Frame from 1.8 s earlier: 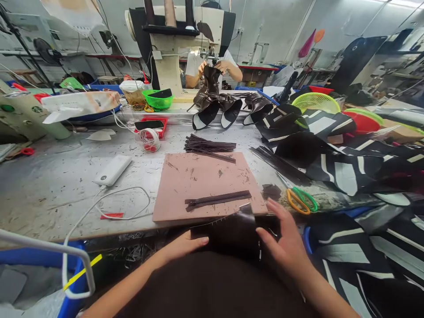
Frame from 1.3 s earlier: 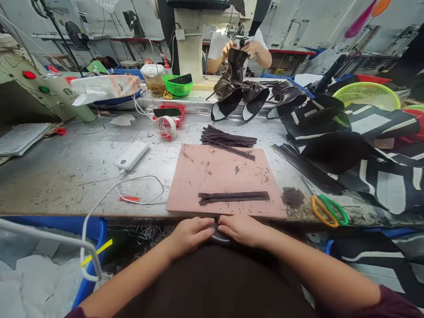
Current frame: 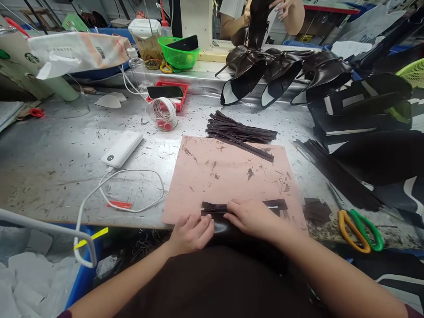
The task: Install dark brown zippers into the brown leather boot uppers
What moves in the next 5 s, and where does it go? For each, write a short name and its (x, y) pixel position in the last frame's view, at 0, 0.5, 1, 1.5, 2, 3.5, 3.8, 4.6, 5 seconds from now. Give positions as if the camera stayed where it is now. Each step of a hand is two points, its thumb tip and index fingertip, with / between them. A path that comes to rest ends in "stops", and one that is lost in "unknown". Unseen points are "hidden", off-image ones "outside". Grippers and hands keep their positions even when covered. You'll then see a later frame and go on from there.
brown leather boot upper: (229, 231) (232, 231) (244, 232) (253, 234) (257, 231) (263, 224) (259, 215) (253, 223) (254, 222)
dark brown zipper: (244, 207) (244, 206) (241, 206) (238, 205) (239, 202) (237, 196) (238, 193) (228, 198) (228, 198)
scissors with orange and green handles: (354, 223) (354, 223) (354, 223) (354, 223) (354, 223) (354, 223) (352, 202) (288, 243) (285, 245)
left hand: (207, 223)/(212, 223) (218, 235)/(218, 213) (230, 244)/(225, 212) (245, 240)/(245, 218) (247, 251)/(242, 221) (274, 221)/(275, 200) (274, 214)/(276, 196) (267, 223)/(269, 203) (267, 223)/(269, 204)
right hand: (226, 214)/(231, 215) (227, 212)/(231, 215) (249, 209)/(257, 214) (248, 207)/(255, 211) (268, 206)/(269, 207) (297, 211)/(286, 205) (367, 216)/(380, 198) (281, 238)/(275, 228) (275, 234)/(269, 230)

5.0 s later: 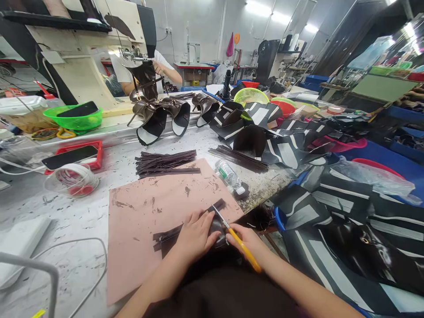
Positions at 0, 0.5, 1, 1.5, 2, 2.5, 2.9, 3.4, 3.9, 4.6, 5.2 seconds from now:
brown leather boot upper: (209, 237) (204, 235) (204, 231) (207, 241) (209, 253) (211, 257) (214, 255) (207, 266) (169, 192) (183, 220) (182, 219)
dark brown zipper: (179, 231) (176, 229) (172, 234) (162, 248) (166, 243) (166, 245) (168, 246) hidden hidden hidden hidden
scissors with orange and green handles: (237, 238) (271, 208) (272, 213) (266, 189) stops
left hand: (217, 230)/(213, 213) (214, 227)/(213, 211) (207, 219)/(206, 203) (206, 217)/(205, 212) (210, 221)/(212, 218) (213, 226)/(214, 223) (212, 235)/(216, 224) (199, 264)/(208, 236) (33, 209)/(28, 193) (164, 249)/(165, 249) (149, 218)/(140, 222)
right hand: (224, 235)/(223, 234) (261, 201)/(256, 204) (270, 210)/(270, 198) (221, 202)/(215, 197) (214, 215)/(213, 217) (215, 221)/(215, 224) (234, 203)/(231, 206) (225, 264)/(233, 266) (212, 145)/(211, 153) (209, 221)/(216, 221) (168, 247)/(170, 247)

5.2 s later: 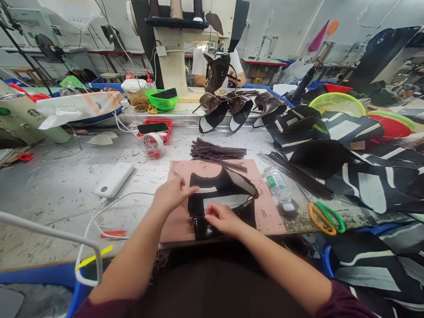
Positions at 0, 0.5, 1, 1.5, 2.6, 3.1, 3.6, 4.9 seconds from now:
brown leather boot upper: (224, 201) (228, 208) (227, 209) (225, 213) (227, 214) (228, 212) (229, 207) (225, 203)
left hand: (199, 188)/(190, 188) (199, 229)/(205, 227) (196, 241)/(199, 237) (197, 240)/(199, 236) (201, 237)/(206, 220) (227, 253)/(222, 223) (226, 250)/(223, 225) (242, 247)/(241, 221)
right hand: (207, 218)/(209, 218) (209, 208)/(209, 206) (203, 212)/(205, 214) (201, 212)/(203, 207) unknown

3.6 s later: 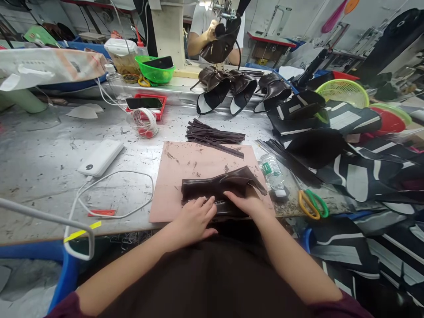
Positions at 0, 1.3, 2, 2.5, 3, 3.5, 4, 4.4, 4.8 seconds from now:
brown leather boot upper: (222, 191) (218, 187) (215, 184) (213, 184) (217, 185) (218, 191) (217, 193) (219, 196) (220, 189)
thin silver marking pen: hidden hidden hidden hidden hidden hidden hidden (303, 164) (227, 194)
left hand: (216, 231)/(215, 207) (232, 228)/(232, 204) (236, 229)/(239, 199) (234, 223)/(238, 198) (234, 212)/(236, 196) (204, 219)/(207, 213) (192, 230)/(188, 205) (204, 232)/(204, 208) (210, 230)/(208, 211)

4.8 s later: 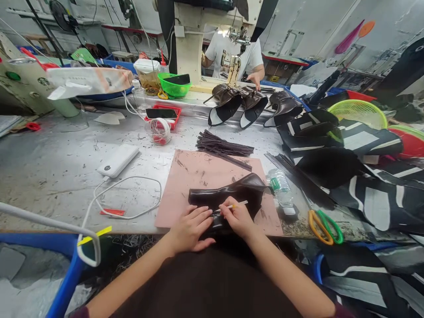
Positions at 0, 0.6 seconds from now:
thin silver marking pen: (233, 206) (224, 211)

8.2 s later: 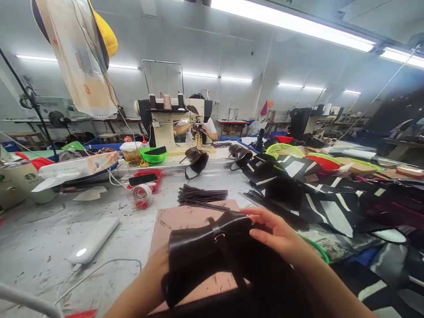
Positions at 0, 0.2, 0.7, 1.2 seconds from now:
brown leather boot upper: (215, 252) (236, 212) (229, 156) (229, 156)
left hand: (180, 255)/(188, 245) (163, 252)/(169, 240) (191, 270)/(198, 262) (240, 245)/(249, 230)
right hand: (253, 233)/(242, 213) (250, 193)/(246, 188) (240, 180)/(240, 176) (272, 223)/(273, 225)

